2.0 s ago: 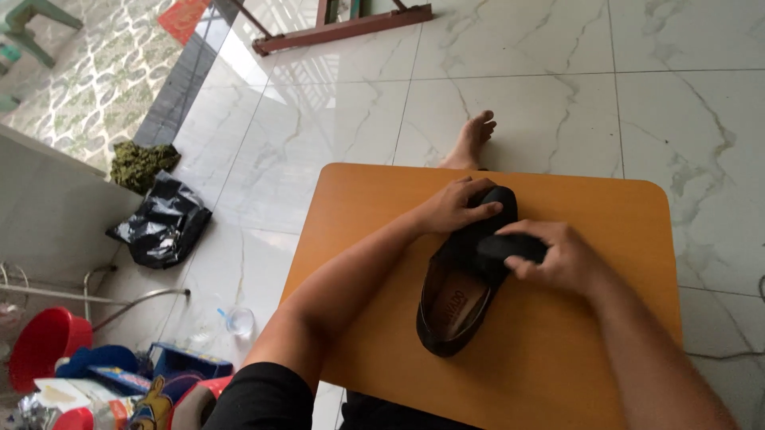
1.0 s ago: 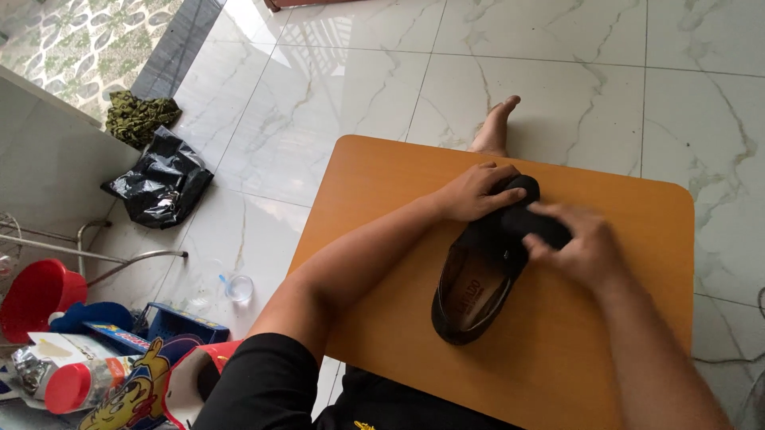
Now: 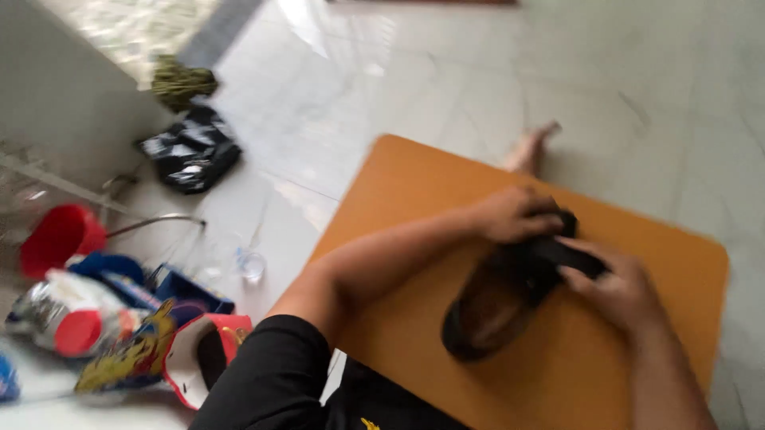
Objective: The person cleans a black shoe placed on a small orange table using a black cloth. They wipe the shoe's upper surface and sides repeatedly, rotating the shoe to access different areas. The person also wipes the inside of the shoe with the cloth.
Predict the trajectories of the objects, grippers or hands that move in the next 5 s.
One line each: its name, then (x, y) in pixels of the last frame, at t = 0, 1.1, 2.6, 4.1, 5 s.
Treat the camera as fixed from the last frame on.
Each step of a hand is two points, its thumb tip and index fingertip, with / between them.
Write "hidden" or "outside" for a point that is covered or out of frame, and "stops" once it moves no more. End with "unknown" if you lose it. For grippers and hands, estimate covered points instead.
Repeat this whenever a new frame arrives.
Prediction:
black oval shoe-polishing sponge: (569, 258) (528, 282) (558, 257) (531, 268) (504, 286)
left hand: (552, 225)/(552, 221) (552, 230)/(544, 224) (560, 216)/(540, 218) stops
right hand: (570, 279)/(567, 250) (526, 301)/(522, 262) (549, 271)/(554, 238) (521, 282)/(527, 248) (494, 303)/(497, 266)

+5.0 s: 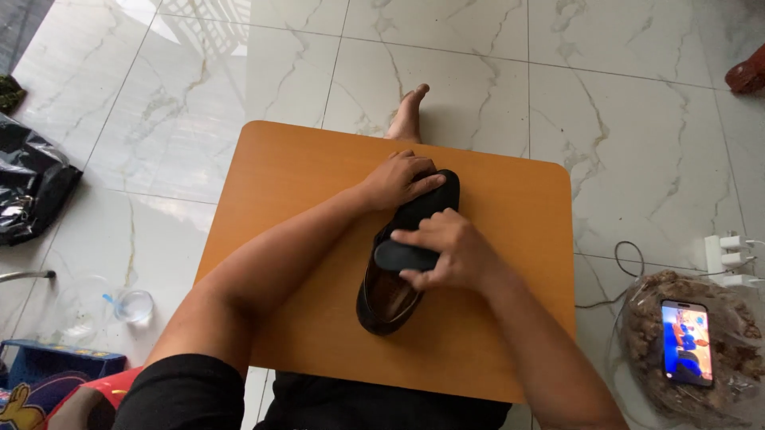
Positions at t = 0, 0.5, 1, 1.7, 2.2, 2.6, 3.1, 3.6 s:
black oval shoe-polishing sponge: (406, 257) (422, 243) (426, 238) (457, 212) (444, 228) (460, 209) (452, 217) (442, 225)
right hand: (402, 275)/(396, 239) (417, 258)/(413, 223) (421, 255)/(417, 218) (450, 229)/(450, 194) (438, 244)/(435, 209) (451, 224)/(452, 192) (442, 234)/(444, 198) (434, 242)/(435, 205)

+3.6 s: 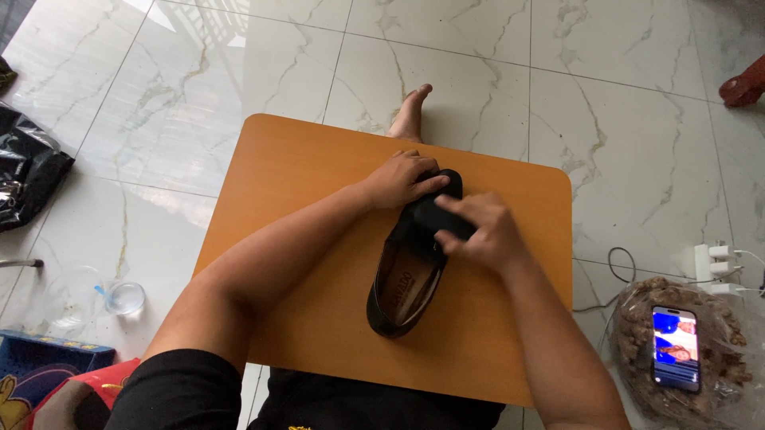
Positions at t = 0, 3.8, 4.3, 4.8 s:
black leather loafer: (412, 254) (422, 255) (458, 251) (447, 260)
black oval shoe-polishing sponge: (446, 221) (491, 201) (504, 193) (469, 256)
left hand: (444, 179)/(427, 183) (449, 184)/(438, 191) (481, 204)/(473, 187) (470, 201)/(460, 188)

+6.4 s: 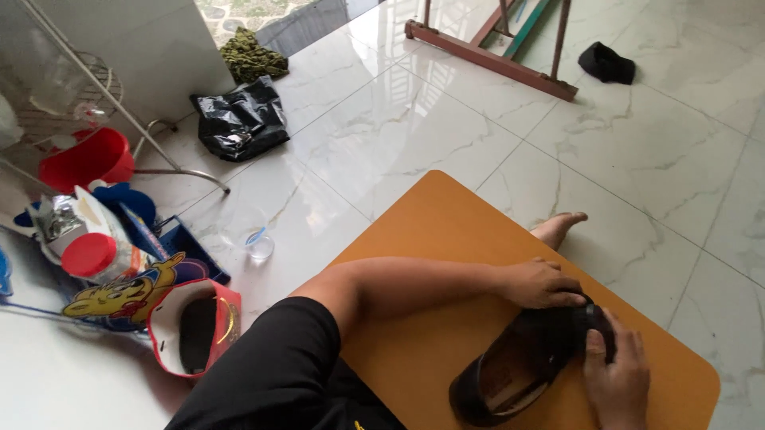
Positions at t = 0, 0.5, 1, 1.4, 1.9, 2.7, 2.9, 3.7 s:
black leather loafer: (522, 358) (508, 345) (513, 350) (522, 362) (519, 358) (522, 362) (528, 359) (526, 348)
black oval shoe-polishing sponge: (596, 331) (592, 319) (575, 339) (566, 359) (577, 348) (592, 341) (624, 338) (654, 323)
left hand: (576, 303)/(576, 297) (572, 290)/(566, 291) (574, 295)/(572, 293) (578, 305)/(572, 302) (577, 306)/(570, 301) (580, 301)/(582, 298) (592, 304)/(591, 304) (583, 291)/(579, 288)
right hand: (586, 340)/(599, 315) (557, 338)/(569, 306) (553, 358)/(560, 324) (562, 367)/(566, 334) (573, 357)/(577, 326) (579, 349)/(589, 320) (590, 351)/(596, 320) (620, 335)/(646, 312)

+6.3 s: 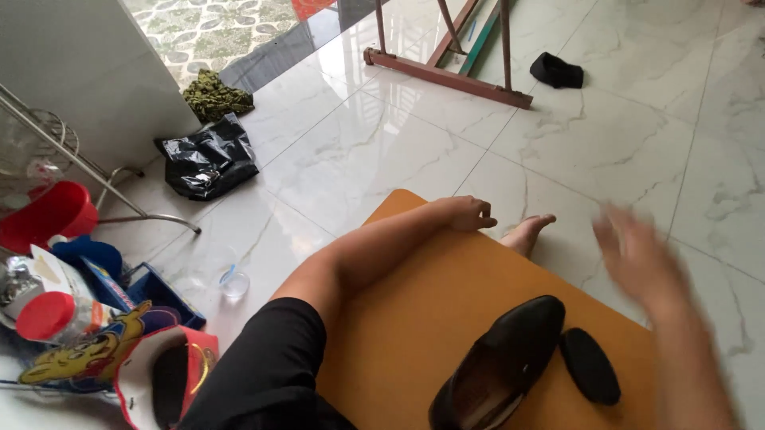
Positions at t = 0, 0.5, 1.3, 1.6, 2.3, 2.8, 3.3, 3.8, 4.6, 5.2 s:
black leather loafer: (500, 368) (500, 368) (500, 368) (500, 346) (501, 352) (498, 344) (497, 343) (496, 343) (487, 346) (484, 350)
black oval shoe-polishing sponge: (589, 365) (589, 365) (589, 365) (611, 320) (554, 321) (555, 331) (578, 322) (568, 317) (540, 329) (533, 323)
left hand: (491, 225)/(483, 223) (490, 214)/(482, 213) (499, 220)/(501, 219) (563, 301)/(552, 286) (552, 298)/(548, 281) (564, 304)/(554, 299) (569, 303)/(548, 297) (566, 302)/(548, 298) (557, 302)/(539, 299) (545, 299)/(535, 296)
right hand: (578, 242)/(585, 221) (573, 296)/(579, 286) (605, 317)/(613, 311) (570, 320)/(598, 303) (545, 333)/(554, 314) (534, 348)/(536, 328) (541, 334)/(547, 315) (530, 338)/(535, 321) (517, 345)/(528, 328) (529, 350)/(541, 323)

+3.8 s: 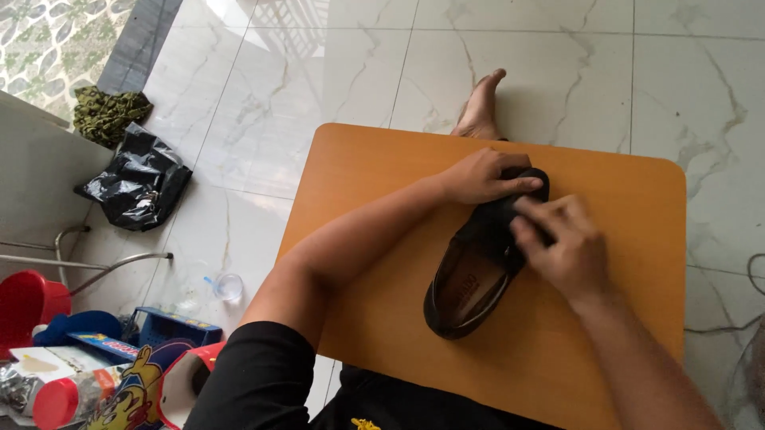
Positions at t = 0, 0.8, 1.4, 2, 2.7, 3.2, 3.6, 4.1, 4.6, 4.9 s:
black oval shoe-polishing sponge: (527, 222) (503, 246) (499, 236) (508, 249) (493, 271) (508, 239) (524, 223) (529, 225) (518, 218) (495, 256)
left hand: (538, 182)/(520, 183) (527, 188)/(510, 190) (515, 188)/(507, 186) (517, 185)/(509, 186) (514, 184)/(504, 185) (514, 183)/(507, 181) (523, 173)/(505, 181) (524, 174)/(508, 182) (518, 190)/(512, 186) (519, 184)/(532, 169)
right hand: (515, 236)/(513, 217) (504, 248)/(509, 225) (520, 245)/(524, 210) (535, 247)/(544, 225) (522, 263)/(528, 234) (524, 241)/(543, 221) (531, 239)/(560, 203) (528, 238)/(551, 206) (531, 230)/(552, 201) (517, 263)/(535, 220)

